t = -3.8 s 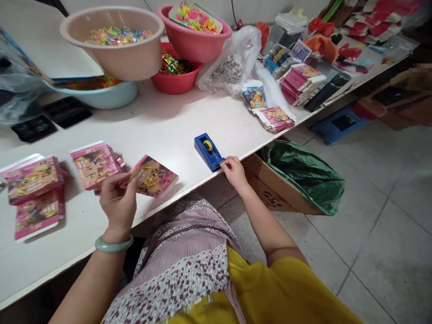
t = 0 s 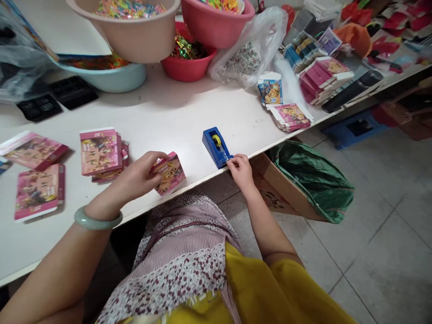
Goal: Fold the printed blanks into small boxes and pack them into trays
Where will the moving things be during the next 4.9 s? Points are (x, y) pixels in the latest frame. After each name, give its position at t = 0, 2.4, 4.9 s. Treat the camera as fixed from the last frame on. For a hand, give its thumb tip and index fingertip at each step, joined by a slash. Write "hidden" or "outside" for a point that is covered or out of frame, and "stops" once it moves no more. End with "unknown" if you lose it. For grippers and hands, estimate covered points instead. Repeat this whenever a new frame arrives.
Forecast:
pink printed box: (39, 191) (39, 191) (116, 176)
right hand: (229, 162)/(229, 165) (224, 156)/(224, 156) (228, 157)/(227, 159)

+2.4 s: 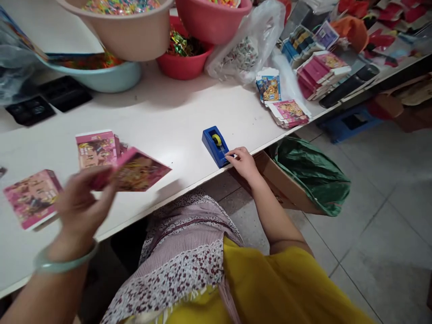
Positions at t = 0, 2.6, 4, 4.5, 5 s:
pink printed box: (34, 198) (117, 180) hidden hidden hidden
pink printed box: (97, 150) (97, 150) (97, 150) (100, 159) (139, 171)

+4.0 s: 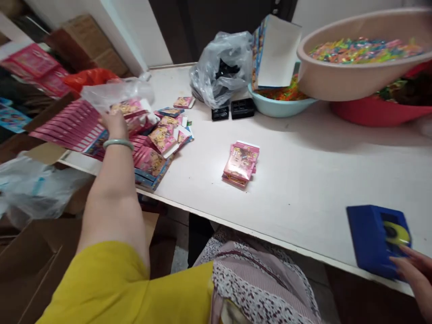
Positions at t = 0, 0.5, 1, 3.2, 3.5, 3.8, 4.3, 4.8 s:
pink printed box: (240, 162) (245, 161) (283, 199) hidden hidden hidden hidden hidden
pink printed box: hidden hidden (271, 164) hidden hidden (321, 225) (326, 235) (322, 232)

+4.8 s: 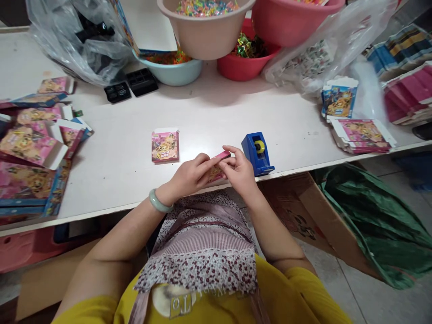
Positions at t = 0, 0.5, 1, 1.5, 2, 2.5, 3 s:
pink printed box: (216, 167) (215, 168) (126, 139) (39, 111) stops
pink printed box: (165, 146) (165, 146) (165, 146) (165, 147) (169, 146) (184, 154) (201, 163)
right hand: (218, 160)/(219, 145) (216, 158)/(221, 142) (218, 170)/(218, 164) (252, 164)/(252, 159) (267, 165)/(265, 164) (269, 175)/(268, 178) (208, 164)/(206, 162)

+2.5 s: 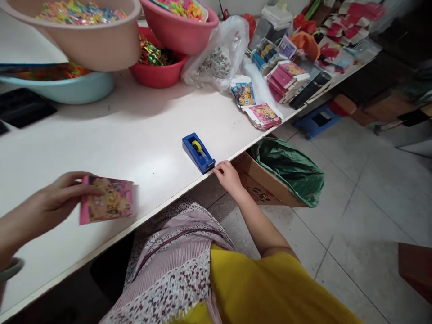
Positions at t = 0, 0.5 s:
pink printed box: (114, 183) (137, 185)
right hand: (213, 169)/(213, 173) (141, 185)/(142, 183)

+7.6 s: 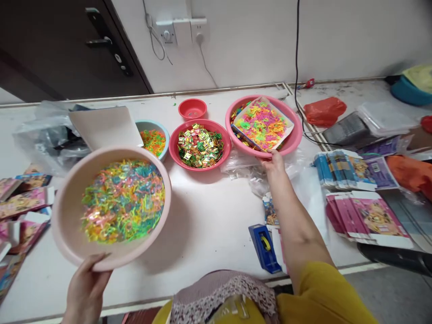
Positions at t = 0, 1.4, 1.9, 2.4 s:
beige basin of colorful packets: (112, 208) hidden (137, 208) (137, 208)
pink basin with tray of neon pieces: (263, 126) hidden (232, 106) (232, 106)

